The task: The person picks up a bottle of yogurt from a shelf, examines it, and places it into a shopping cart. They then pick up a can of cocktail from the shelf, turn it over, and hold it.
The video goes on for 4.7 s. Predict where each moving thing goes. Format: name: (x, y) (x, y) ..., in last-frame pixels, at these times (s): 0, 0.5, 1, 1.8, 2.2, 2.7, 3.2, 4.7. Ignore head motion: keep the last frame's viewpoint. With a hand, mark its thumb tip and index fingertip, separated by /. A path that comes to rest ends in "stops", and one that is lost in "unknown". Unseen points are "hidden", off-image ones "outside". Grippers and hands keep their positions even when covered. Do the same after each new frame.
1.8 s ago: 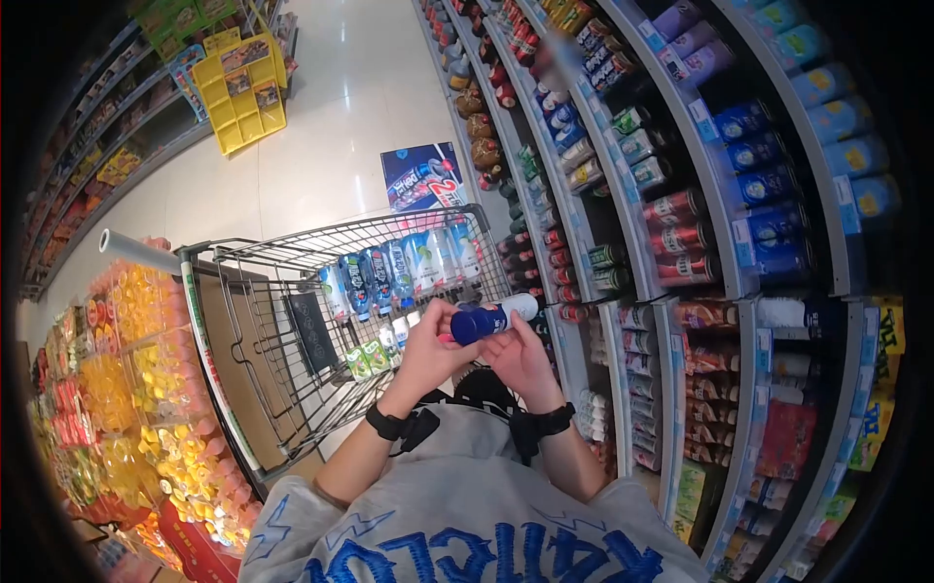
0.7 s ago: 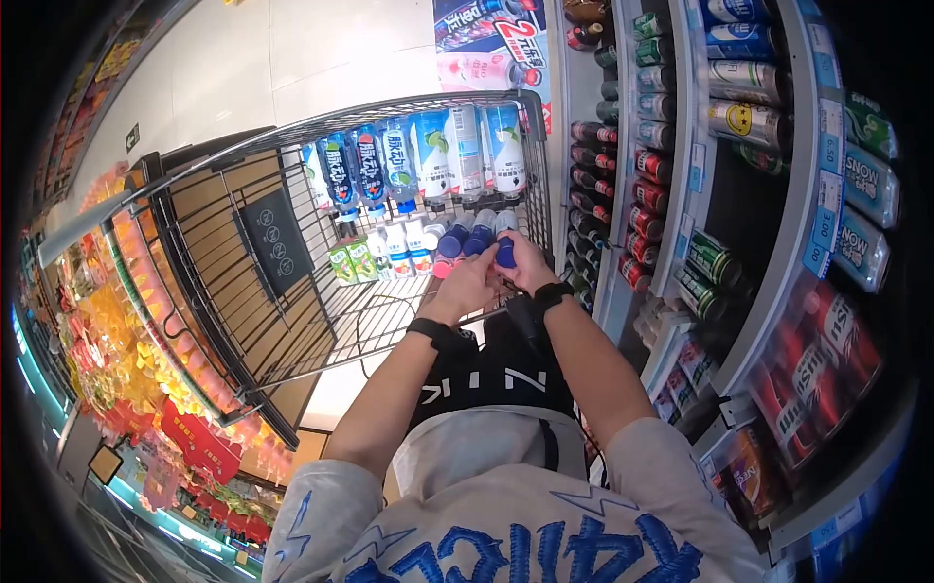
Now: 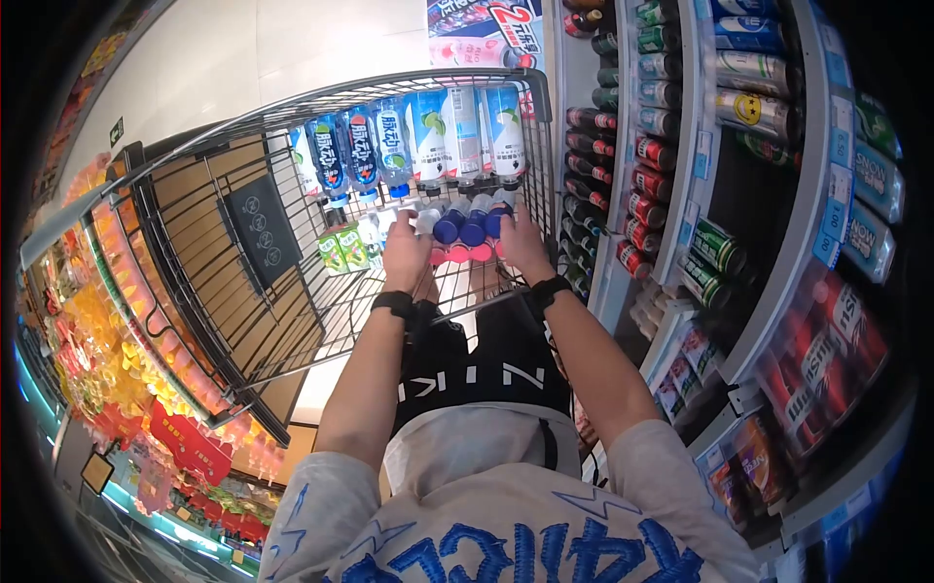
white yogurt bottle with blue cap: (499, 217) (494, 218) (489, 222) (489, 220) (487, 222) (490, 220) (485, 221) (473, 227)
white yogurt bottle with blue cap: (450, 224) (449, 223) (442, 225) (416, 212) (416, 212) (416, 212) (425, 213) (432, 217)
white yogurt bottle with blue cap: (474, 224) (470, 222) (463, 221) (461, 222) (458, 223) (450, 223) stops
small pale translucent bottle: (426, 220) (431, 216) (422, 217) (320, 268) (366, 246) (381, 226) hidden hidden
left hand: (426, 232)/(413, 215) (429, 235)/(424, 213) (417, 243)/(413, 220) (316, 277)/(305, 261) (361, 254)/(362, 233) (377, 224)/(367, 204) (424, 230)/(408, 205) (455, 254)/(436, 228)
right hand: (503, 217)/(524, 203) (493, 241)/(495, 207) (487, 248)/(489, 212) (493, 242)/(484, 215) (489, 241)/(481, 215) (490, 242)/(487, 215) (485, 243)/(481, 215) (478, 246)/(467, 220)

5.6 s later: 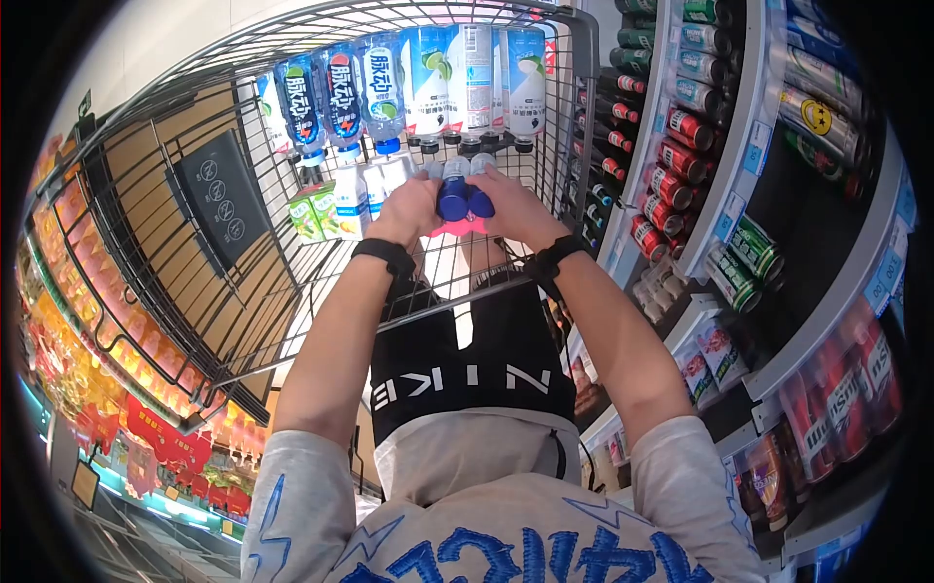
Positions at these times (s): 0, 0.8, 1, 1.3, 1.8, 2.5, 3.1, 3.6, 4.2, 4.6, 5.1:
white yogurt bottle with blue cap: (432, 182) (422, 202) (422, 202) (422, 202) hidden hidden hidden hidden hidden hidden hidden
left hand: (439, 221)/(439, 191) (389, 294)/(385, 225) (382, 371)/(381, 314) (412, 446)/(420, 396) (620, 570)/(642, 552) outside unknown
right hand: (479, 220)/(470, 181) (593, 289)/(602, 247) (586, 400)/(605, 373) (570, 467)/(593, 452) (613, 558)/(630, 551) outside outside outside outside outside outside

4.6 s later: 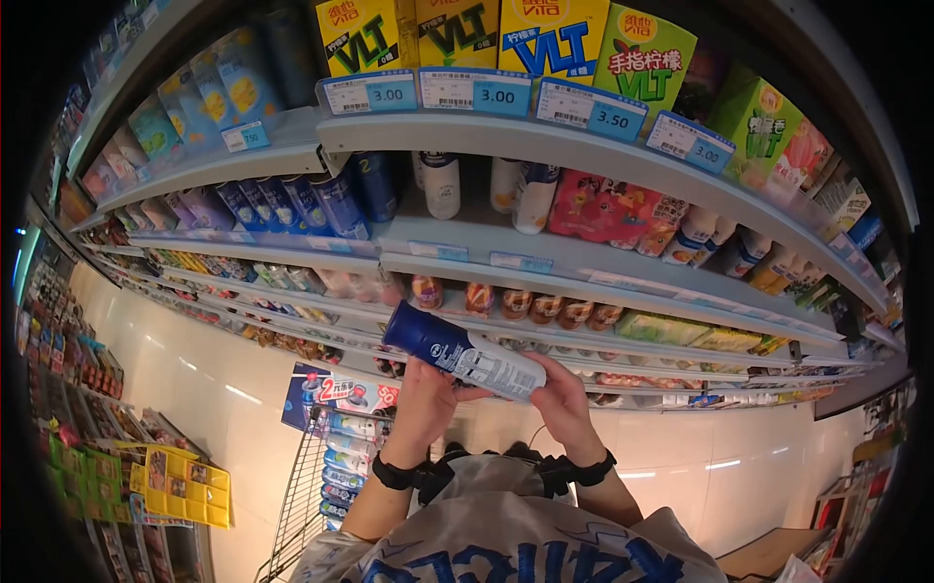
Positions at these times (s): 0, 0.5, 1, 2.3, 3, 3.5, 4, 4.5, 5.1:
white yogurt bottle with blue cap: (464, 354) (467, 361) (467, 363) (460, 360) (459, 366) (505, 384) (532, 379) (544, 405) (409, 475)
left hand: (426, 368)/(446, 338) (424, 370)/(441, 337) (421, 364)/(446, 339) (409, 366)/(436, 340) (419, 366)/(440, 334) (501, 404)/(481, 362) (505, 359)/(503, 328) (502, 388)/(525, 376) (392, 478)/(368, 450)
right hand: (530, 391)/(521, 355) (531, 403)/(518, 365) (541, 386)/(512, 374) (512, 403)/(516, 354) (496, 428)/(498, 374) (504, 439)/(499, 391) (560, 463)/(560, 381) (583, 457)/(564, 379) (444, 514)/(422, 487)

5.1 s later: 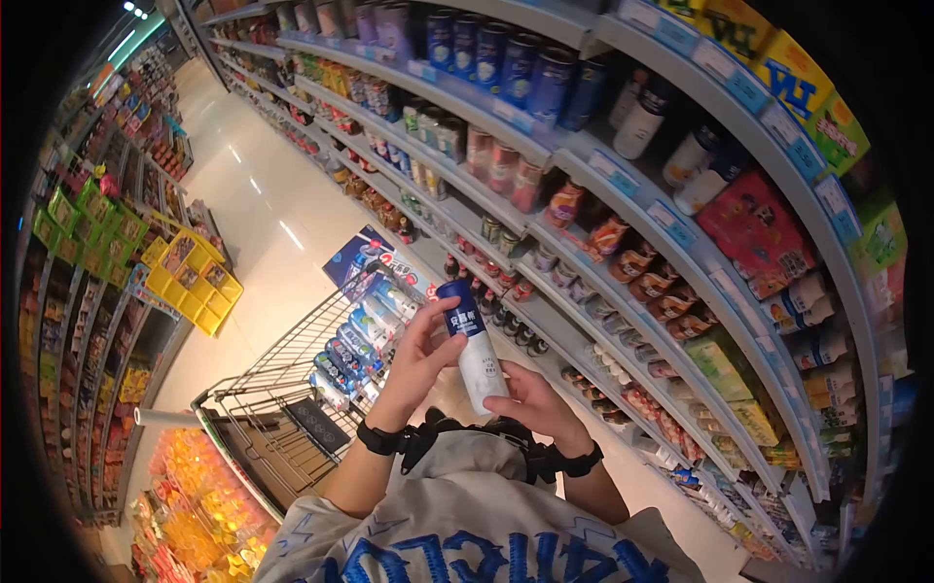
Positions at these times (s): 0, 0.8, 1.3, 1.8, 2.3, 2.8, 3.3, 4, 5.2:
white yogurt bottle with blue cap: (473, 347) (372, 328) (413, 318) (422, 321) (426, 325) (415, 324) (416, 330) stops
wire shopping cart: (314, 396) (314, 396) (314, 396) (314, 396) (314, 396) (314, 396) (314, 396) (332, 389) (332, 389)
left hand: (462, 337)/(454, 300) (374, 334)/(360, 311) (409, 321)/(403, 304) (423, 325)/(417, 311) (424, 330)/(420, 320) (397, 357)/(380, 345) (391, 380)/(384, 380) (384, 387)/(383, 396) (386, 388)/(385, 399)
right hand: (487, 401)/(477, 366) (389, 323)/(392, 316) (416, 308)/(415, 316) (426, 312)/(426, 324) (426, 317)/(428, 325) (427, 328)/(426, 326) (424, 337)/(413, 329) (420, 339)/(411, 323) (419, 349)/(406, 341)

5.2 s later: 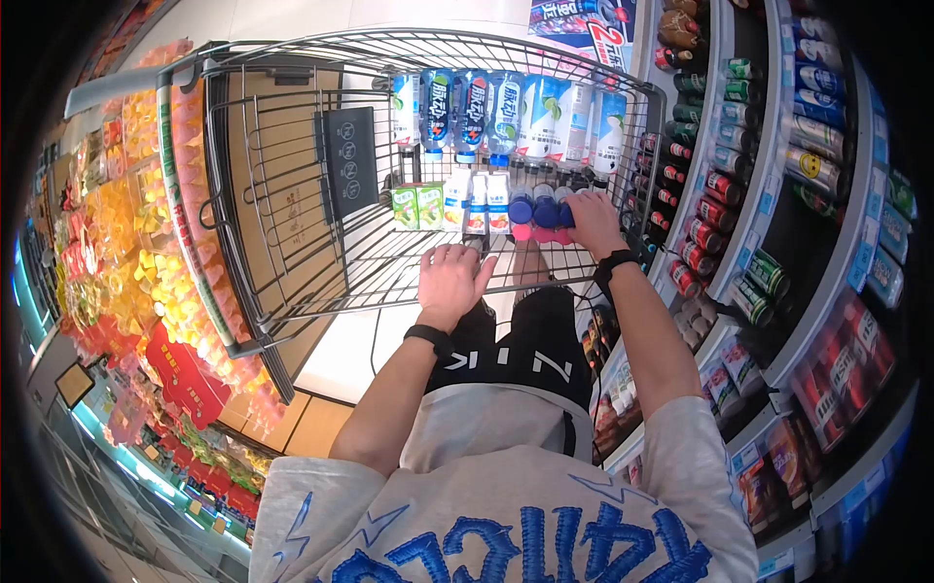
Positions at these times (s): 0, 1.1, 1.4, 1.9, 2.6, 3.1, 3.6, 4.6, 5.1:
white yogurt bottle with blue cap: (585, 207) (592, 127) (592, 127) (592, 127) (592, 127) (592, 127) (592, 127) (592, 127) hidden
wire shopping cart: (416, 182) (409, 177) (400, 159) (413, 92) (472, 21) outside outside hidden hidden
left hand: (492, 262)/(474, 261) (504, 291)/(478, 259) (495, 279)/(469, 249) (520, 226)/(486, 201) (517, 183)/(480, 169) (505, 163)/(472, 150) (504, 151)/(471, 152) (652, 254)/(645, 238) unknown
right hand: (568, 230)/(569, 205) (547, 257)/(556, 261) (545, 247)/(551, 250) (568, 193)/(576, 201) (551, 158)/(568, 166) (529, 177)/(555, 161) (567, 210)/(576, 219) (705, 380)/(706, 369) unknown

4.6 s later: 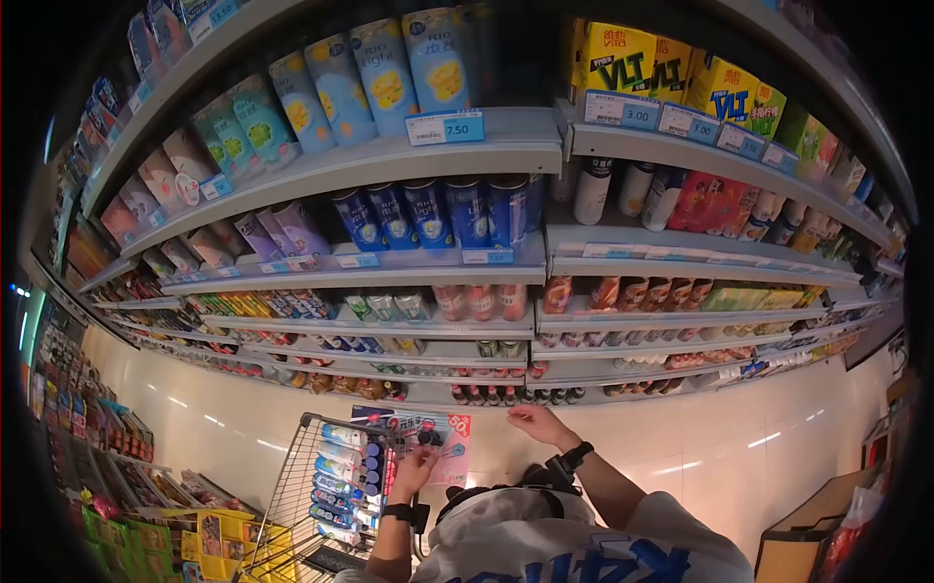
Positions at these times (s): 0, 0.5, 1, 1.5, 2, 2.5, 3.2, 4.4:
blue RIO cocktail can: (508, 211) (508, 211) (513, 215) (509, 231) (478, 312) (492, 319) (496, 332) (485, 344)
left hand: (436, 455)/(431, 452) (496, 290)/(490, 272) (485, 238)/(486, 212) (514, 258)/(476, 214) (452, 302)/(448, 283) (446, 326)/(452, 294) (443, 324)/(460, 298) (424, 329)/(451, 308)
right hand: (509, 420)/(507, 414) (525, 298)/(530, 279) (496, 226)/(537, 180) (495, 249)/(539, 200) (535, 344)/(543, 306) (539, 360)/(526, 324) (536, 375)/(526, 339) (543, 377)/(515, 356)

